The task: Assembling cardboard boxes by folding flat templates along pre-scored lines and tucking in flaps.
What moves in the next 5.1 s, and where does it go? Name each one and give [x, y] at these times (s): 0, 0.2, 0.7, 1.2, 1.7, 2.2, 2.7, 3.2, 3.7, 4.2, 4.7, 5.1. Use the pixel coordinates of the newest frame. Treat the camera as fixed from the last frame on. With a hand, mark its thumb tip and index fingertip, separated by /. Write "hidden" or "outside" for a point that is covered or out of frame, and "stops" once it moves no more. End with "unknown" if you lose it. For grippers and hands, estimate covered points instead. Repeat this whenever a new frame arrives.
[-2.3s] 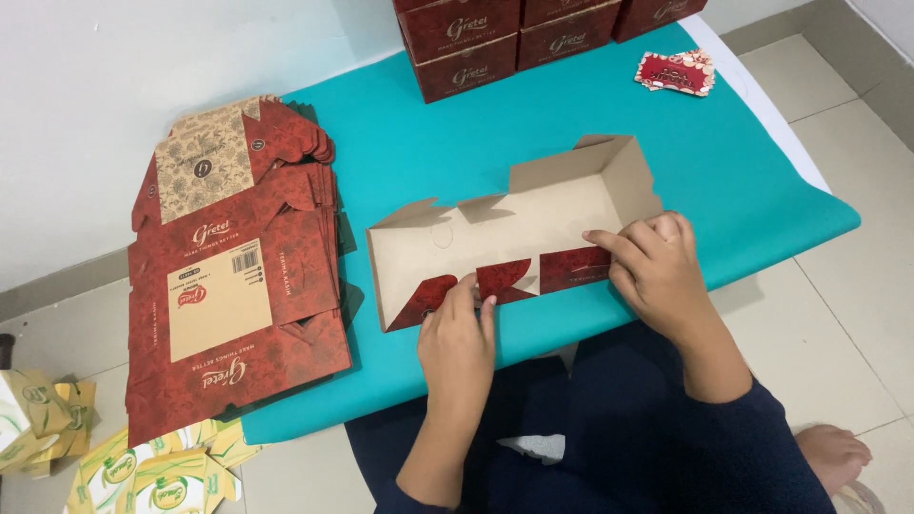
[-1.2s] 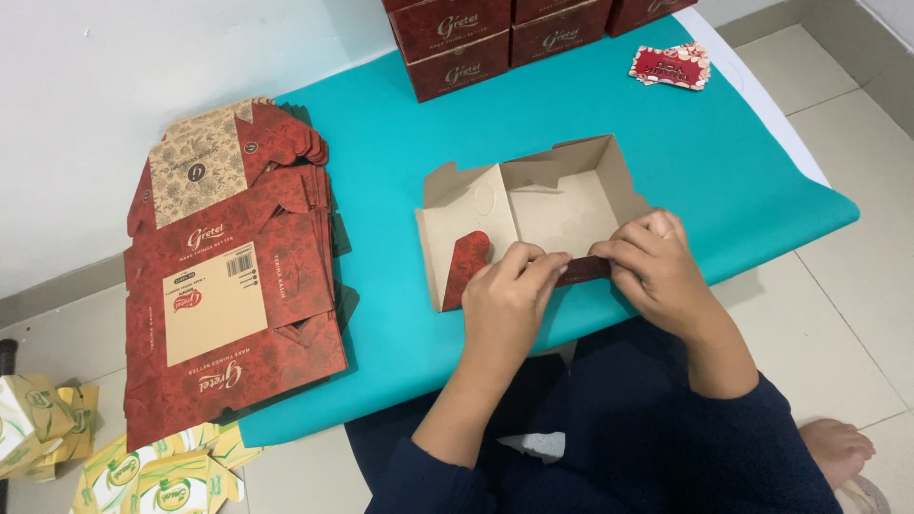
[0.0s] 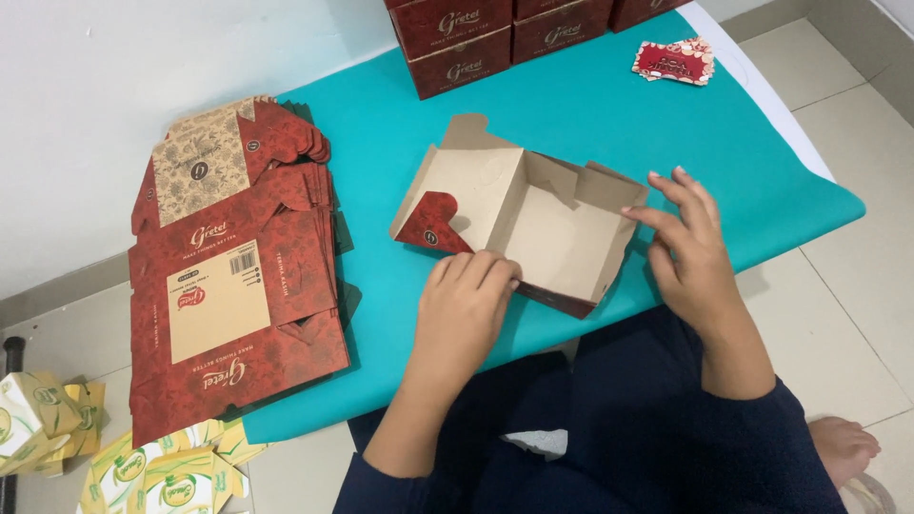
red and tan cardboard box: [518, 217] [504, 223] [473, 221] [494, 190] [502, 188] [508, 183] [510, 183] [511, 185] [504, 186] [501, 185] [502, 186] [496, 208]
left hand: [516, 278]/[517, 273] [474, 280]/[475, 259] [552, 325]/[497, 246] [481, 285]/[476, 248] [456, 262]/[444, 253] [469, 267]/[472, 231] [474, 271]/[474, 244] [479, 271]/[469, 259] [457, 256]/[447, 253] [461, 258]/[452, 247] [476, 261]/[480, 252] [407, 217]/[403, 195]
right hand: [657, 230]/[625, 212] [617, 260]/[601, 239] [556, 277]/[530, 256] [537, 245]/[530, 239] [561, 222]/[552, 216] [543, 228]/[533, 226] [519, 238]/[506, 224] [504, 248]/[486, 234] [507, 249]/[485, 230] [508, 248]/[486, 232] [505, 250]/[485, 237] [548, 243]/[539, 258]

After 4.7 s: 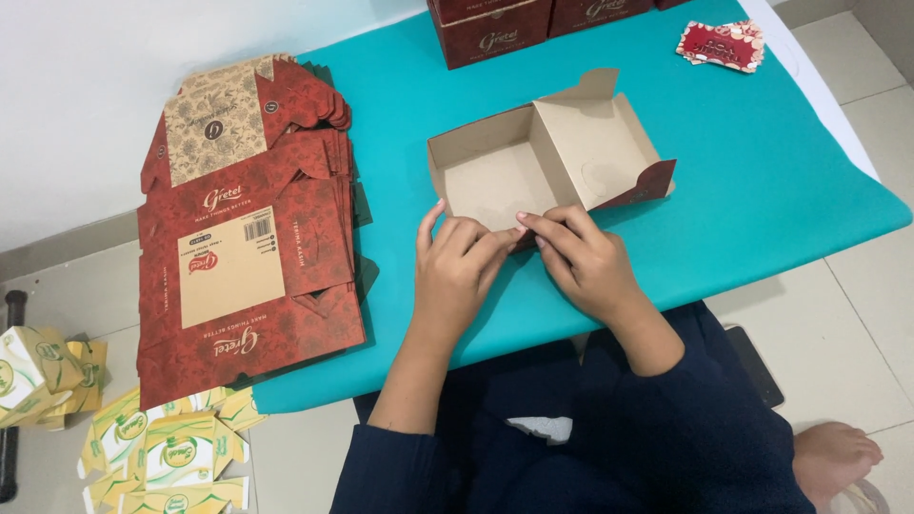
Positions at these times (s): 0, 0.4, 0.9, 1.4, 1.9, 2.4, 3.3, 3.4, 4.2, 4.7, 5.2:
red and tan cardboard box: [546, 164] [537, 187] [510, 185] [502, 177] [498, 185] [484, 189] [507, 177] [516, 178] [521, 210] [522, 218] [521, 222]
red thank-you card: [720, 47] [720, 47] [720, 47] [726, 25] outside [486, 233] [506, 241] stops
left hand: [511, 242]/[517, 233] [444, 191]/[440, 168] [448, 187]/[462, 177] [442, 181]/[458, 180] [440, 190]/[448, 192] [430, 192]/[446, 197] [434, 192]/[436, 171] [432, 189]/[445, 164] [455, 202]/[427, 145] [451, 210]/[428, 151] [442, 217]/[428, 159]
right hand: [542, 233]/[522, 218] [587, 229]/[576, 244] [699, 79]/[694, 54] [735, 44]/[737, 41] [736, 9]/outside [508, 211]/[506, 213] [608, 57]/[591, 62] [597, 86]/[582, 74] [595, 190]/[587, 134] [580, 203]/[573, 140] [583, 210]/[573, 144]

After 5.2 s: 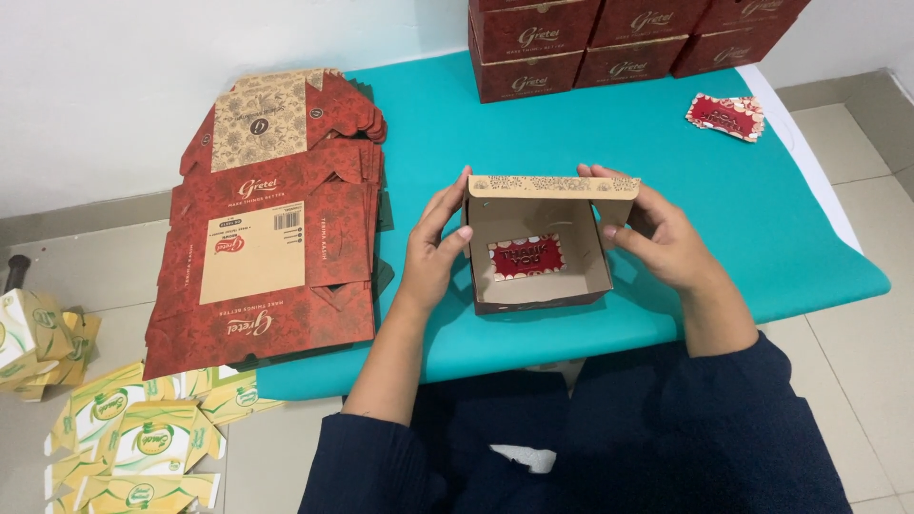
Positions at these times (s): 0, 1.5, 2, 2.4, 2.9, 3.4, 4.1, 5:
red and tan cardboard box: [543, 240] [540, 227] [541, 228] [543, 227] [544, 226] [541, 223] [549, 219] [551, 221]
left hand: [473, 226]/[466, 173] [498, 272]/[492, 267] [498, 275]/[492, 267] [496, 276]/[483, 264] [487, 255]/[485, 236] [498, 272]/[489, 259] [484, 247]/[486, 232] [503, 272]/[500, 248]
right hand: [600, 236]/[597, 177] [612, 259]/[608, 246] [612, 262]/[608, 252] [612, 264]/[609, 255] [613, 265]/[609, 255] [611, 263]/[607, 254] [612, 262]/[608, 253] [604, 270]/[614, 255]

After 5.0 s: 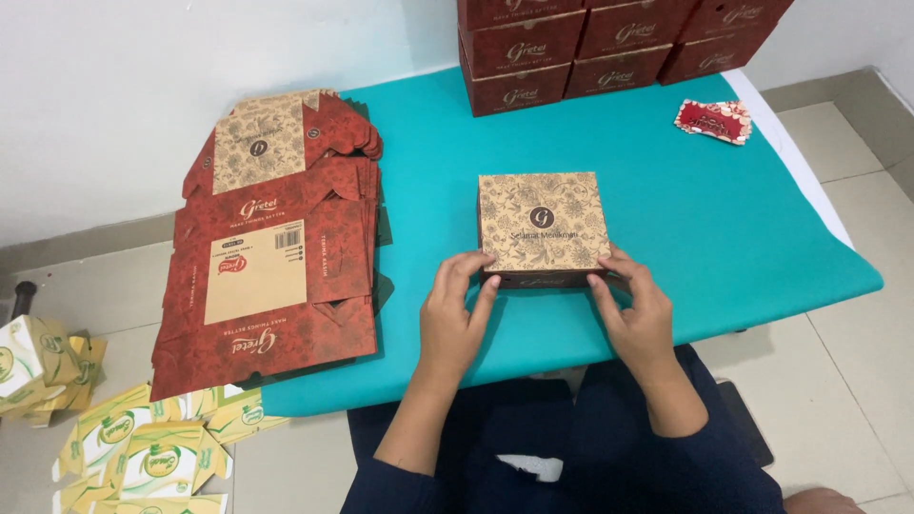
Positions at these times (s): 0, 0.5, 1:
red and tan cardboard box: [541, 228] [504, 190] [432, 126]
left hand: [496, 280]/[492, 257] [473, 306]/[449, 272] [484, 325]/[473, 311]
right hand: [594, 275]/[603, 260] [564, 226]/[569, 213] [486, 135]/[490, 127]

